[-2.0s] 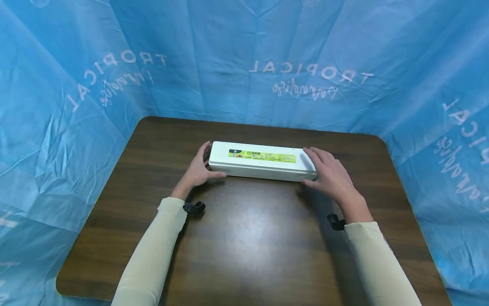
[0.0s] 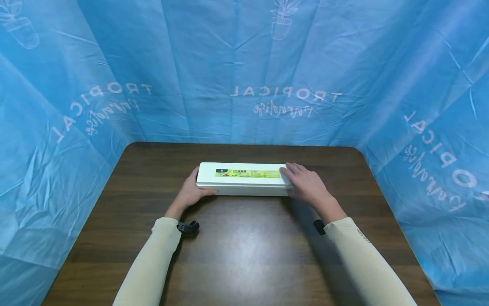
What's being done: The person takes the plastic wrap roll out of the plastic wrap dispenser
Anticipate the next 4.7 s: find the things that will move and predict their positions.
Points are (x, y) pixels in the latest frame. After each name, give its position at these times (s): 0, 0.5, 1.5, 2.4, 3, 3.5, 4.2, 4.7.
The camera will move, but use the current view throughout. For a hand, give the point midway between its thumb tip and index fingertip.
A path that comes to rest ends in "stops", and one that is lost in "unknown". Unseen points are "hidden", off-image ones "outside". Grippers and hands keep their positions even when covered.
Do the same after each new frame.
white dispenser lid with green label: (248, 174) (248, 174) (248, 174) (248, 173) (248, 172) (250, 160) (263, 157) (271, 155)
right hand: (286, 181) (285, 182) (284, 180) (285, 179) (285, 179) (288, 169) (300, 172) (307, 172)

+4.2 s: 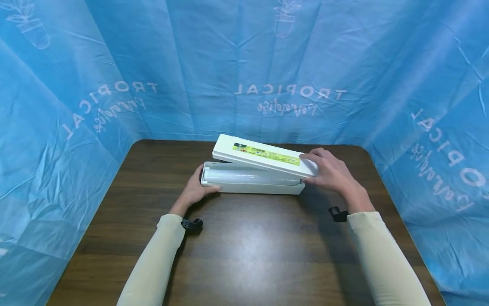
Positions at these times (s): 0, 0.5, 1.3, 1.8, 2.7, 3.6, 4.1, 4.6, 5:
white dispenser lid with green label: (265, 155) (273, 153) (287, 154) (295, 158) (309, 159) (325, 166) (331, 168) (335, 173) (339, 173)
right hand: (303, 170) (310, 170) (322, 175) (329, 178) (343, 183) (356, 189) (362, 192) (364, 197) (365, 199)

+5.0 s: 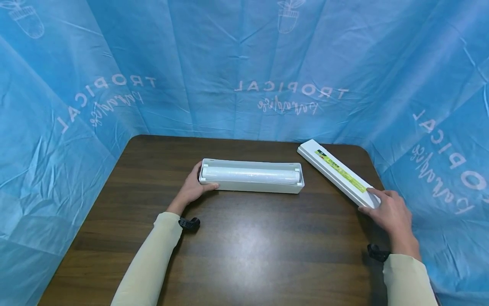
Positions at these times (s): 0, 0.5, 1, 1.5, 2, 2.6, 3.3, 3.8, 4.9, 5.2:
right hand: (365, 199) (367, 200) (366, 202) (366, 193) (361, 186) (339, 173) (327, 174) (326, 175) (304, 174) (298, 174)

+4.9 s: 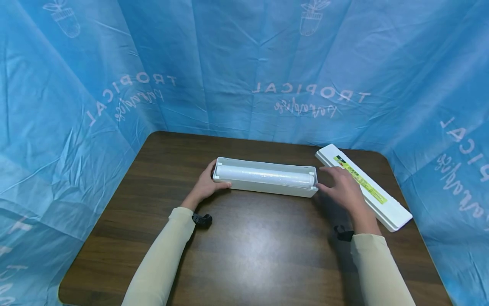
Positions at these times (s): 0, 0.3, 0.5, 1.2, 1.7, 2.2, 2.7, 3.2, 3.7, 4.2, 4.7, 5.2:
plastic wrap roll: (265, 175) (265, 175) (265, 175) (265, 175) (265, 175) (265, 175) (265, 176) (265, 176) (265, 174) (266, 169) (269, 162) (278, 157)
right hand: (319, 178) (312, 177) (309, 178) (304, 178) (299, 178) (294, 178) (291, 179) (290, 179) (293, 178) (295, 174) (298, 170) (308, 168)

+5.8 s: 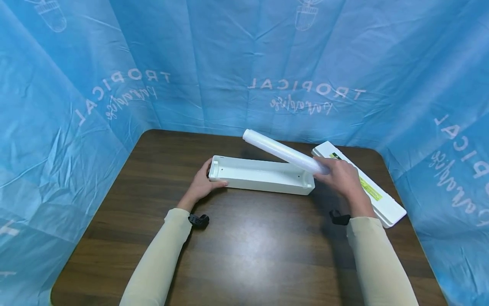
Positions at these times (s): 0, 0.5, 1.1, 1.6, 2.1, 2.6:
plastic wrap roll: (287, 153) (295, 152) (306, 154) (315, 157) (316, 160) (317, 166)
right hand: (315, 167) (323, 168) (333, 171) (340, 175) (342, 179) (342, 185)

